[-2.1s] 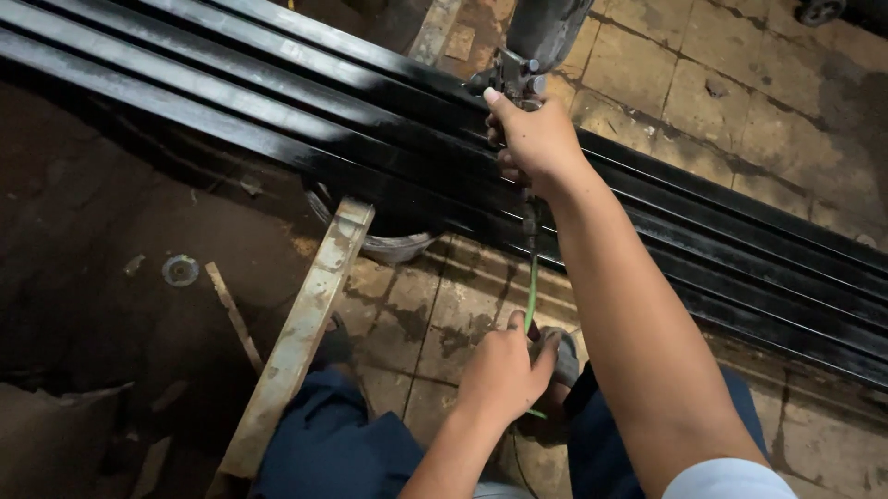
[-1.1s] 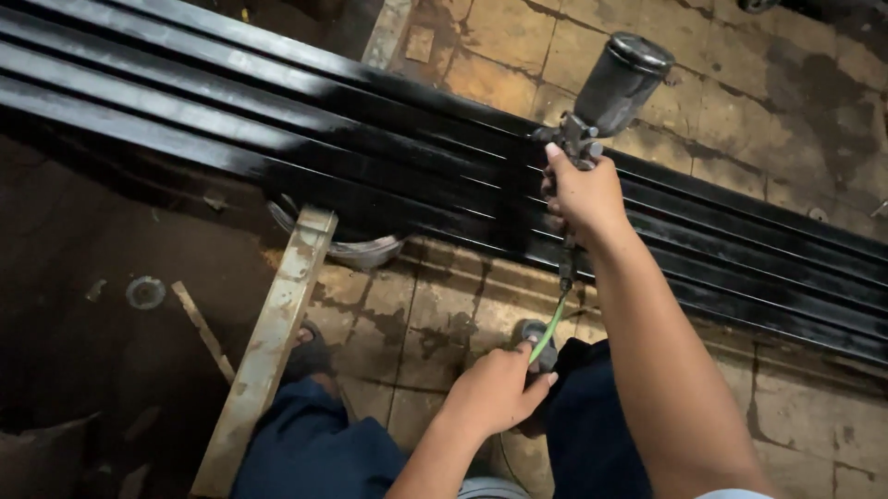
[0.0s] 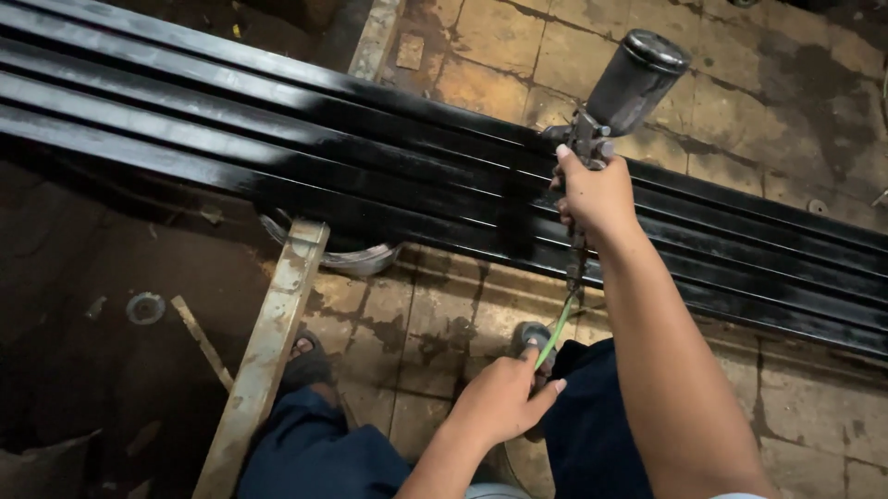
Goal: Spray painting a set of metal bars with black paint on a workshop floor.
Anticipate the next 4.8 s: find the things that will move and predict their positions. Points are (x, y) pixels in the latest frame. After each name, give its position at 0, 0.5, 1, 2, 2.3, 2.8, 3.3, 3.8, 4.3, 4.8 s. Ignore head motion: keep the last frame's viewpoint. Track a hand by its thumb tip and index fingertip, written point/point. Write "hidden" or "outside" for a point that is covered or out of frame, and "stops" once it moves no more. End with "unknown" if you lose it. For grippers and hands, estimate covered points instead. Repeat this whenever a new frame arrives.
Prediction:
paint spray gun with cup: (592, 133) (550, 113) (513, 95) (418, 64) (424, 75) (485, 95) (548, 129) (639, 177) (674, 245) (635, 250)
green air hose: (554, 337) (541, 322) (527, 312) (487, 294) (493, 298) (519, 313) (546, 340) (576, 370) (591, 422) (591, 440)
left hand: (562, 386)/(540, 368) (557, 375)/(537, 370) (548, 361)/(524, 344) (523, 331)/(489, 309) (528, 336)/(503, 327) (545, 360)/(518, 354) (560, 392)/(537, 371) (575, 422)/(548, 419) (586, 454)/(551, 471) (591, 475)/(553, 493)
right hand: (563, 146)/(565, 170) (523, 132)/(539, 136) (484, 114)/(488, 147) (391, 82)/(403, 111) (399, 98)/(410, 122) (456, 116)/(465, 142) (520, 148)/(522, 174) (606, 187)/(600, 212) (634, 252)/(626, 272) (598, 258)/(598, 291)

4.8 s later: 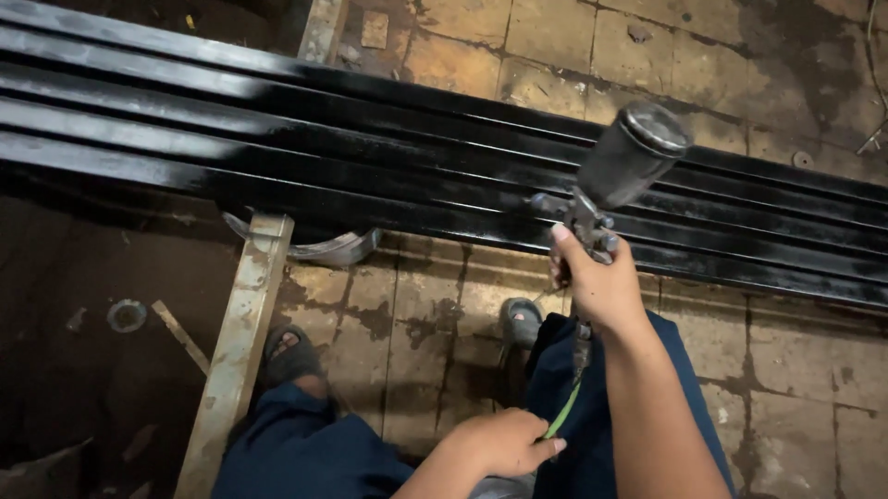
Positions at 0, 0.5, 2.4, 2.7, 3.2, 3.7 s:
green air hose: (566, 409) (572, 421) outside outside outside outside
left hand: (566, 443)/(531, 463) (570, 454)/(530, 469) outside outside outside outside

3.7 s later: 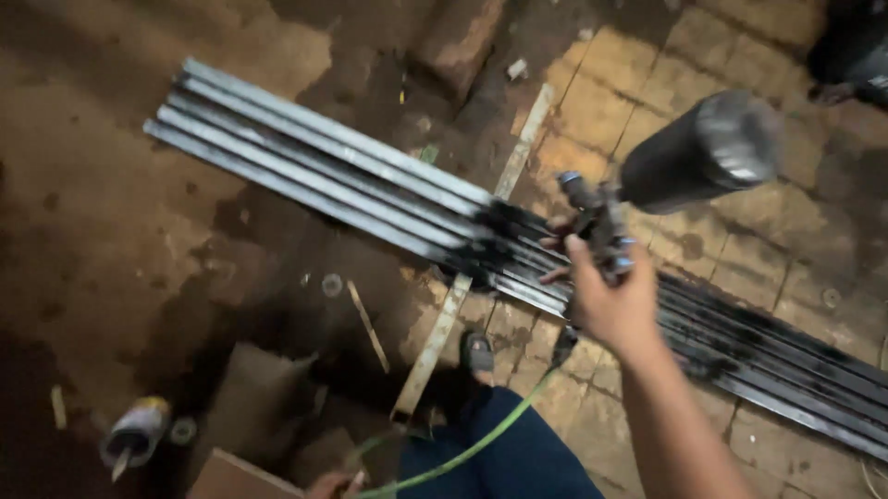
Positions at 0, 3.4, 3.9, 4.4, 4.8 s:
paint spray gun with cup: (617, 215) (407, 264) (450, 285) (421, 271) (391, 259)
green air hose: (472, 449) hidden hidden (372, 441) (365, 433)
right hand: (563, 232)/(560, 222) (381, 267)/(380, 280) (428, 286)/(429, 295) (395, 274)/(398, 285) (367, 262)/(368, 273)

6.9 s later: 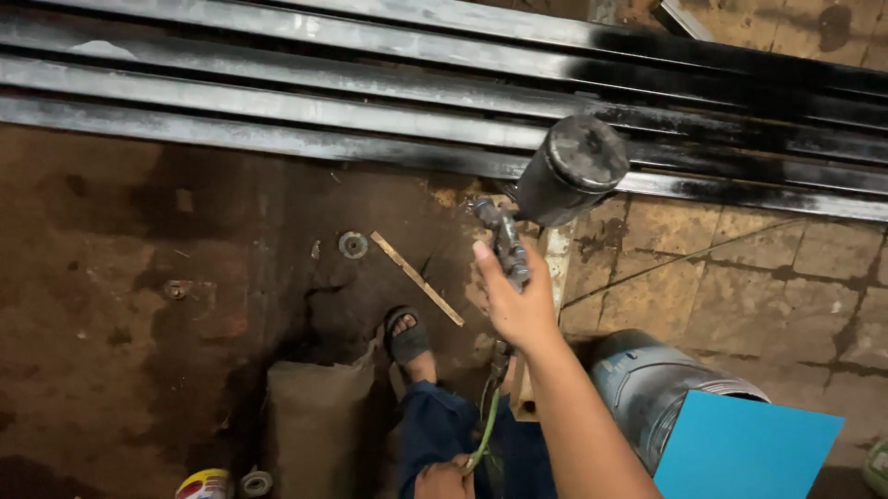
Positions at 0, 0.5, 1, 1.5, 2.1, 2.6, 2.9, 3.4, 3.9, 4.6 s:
paint spray gun with cup: (523, 222) (592, 231) (609, 230) (553, 216) (499, 212) (471, 207) (450, 205) (426, 201) (442, 196) (488, 194)
green air hose: (487, 432) (506, 436) (511, 431) (502, 425) (486, 426) (479, 425) (471, 424) (460, 418) (460, 414) (473, 412)
right hand: (480, 245)/(486, 265) (546, 244)/(555, 265) (565, 238)/(566, 255) (508, 240)/(516, 261) (455, 239)/(456, 247) (428, 241)/(441, 263) (408, 242)/(418, 261) (392, 235)/(399, 259) (406, 225)/(414, 250) (449, 219)/(455, 257)

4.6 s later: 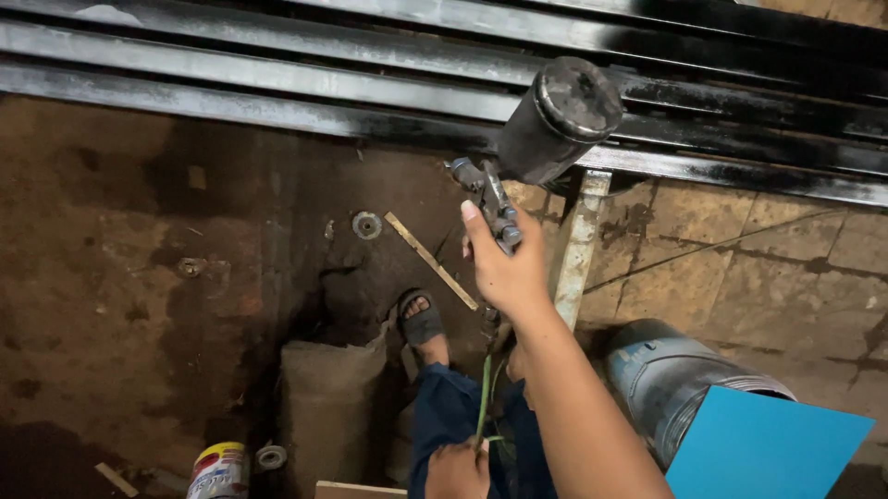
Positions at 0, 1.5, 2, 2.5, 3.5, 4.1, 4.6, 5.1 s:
paint spray gun with cup: (511, 177) (637, 198) (581, 195) (533, 191) (442, 184) (429, 179) (451, 179) (487, 184)
green air hose: (484, 399) (520, 404) (508, 408) (499, 410) (475, 401) (469, 400) (474, 399) (483, 402)
right hand: (467, 204)/(472, 245) (592, 212)/(586, 225) (538, 215)/(539, 242) (491, 216)/(498, 247) (404, 213)/(427, 248) (391, 211)/(406, 244) (415, 206)/(426, 241) (450, 208)/(455, 247)

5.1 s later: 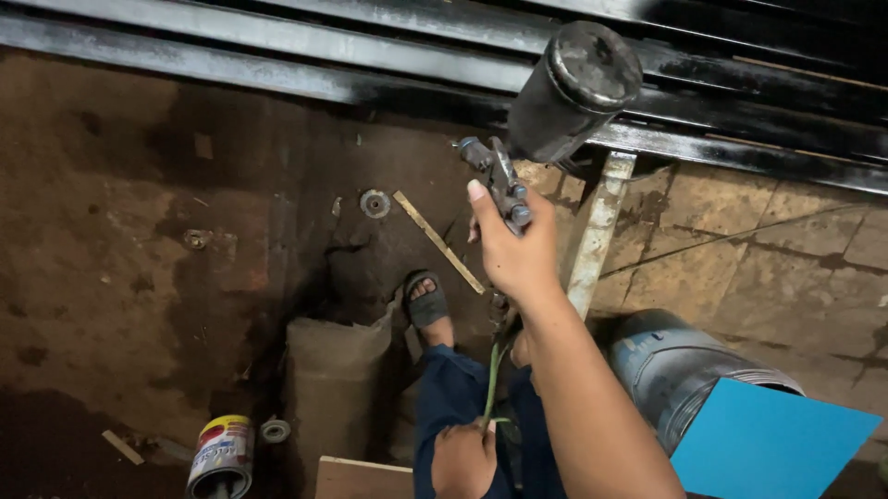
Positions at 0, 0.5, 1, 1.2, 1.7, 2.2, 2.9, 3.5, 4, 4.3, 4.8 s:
paint spray gun with cup: (516, 158) (565, 171) (606, 179) (617, 184) (652, 191) (687, 201) (611, 177) (561, 162) (512, 154) (492, 149) (460, 150)
green air hose: (491, 385) (506, 391) (518, 393) (520, 394) (530, 394) (540, 400) (519, 394) (505, 387) (492, 382) (489, 377) (482, 377)
left hand: (493, 424)/(488, 439) (495, 430)/(496, 439) (497, 433)/(500, 439) (498, 435)/(499, 443) (498, 437)/(503, 440) (498, 438)/(501, 443) (497, 435)/(496, 448) (498, 428)/(494, 446) (495, 424)/(492, 443) (495, 420)/(490, 412) (491, 417)/(489, 407)
right hand: (475, 183)/(478, 225) (521, 189)/(519, 228) (558, 198)/(558, 233) (568, 200)/(567, 230) (599, 206)/(598, 234) (639, 216)/(632, 225) (561, 200)/(560, 227) (515, 188)/(522, 222) (470, 184)/(486, 218) (452, 180)/(469, 216) (419, 183)/(447, 221)

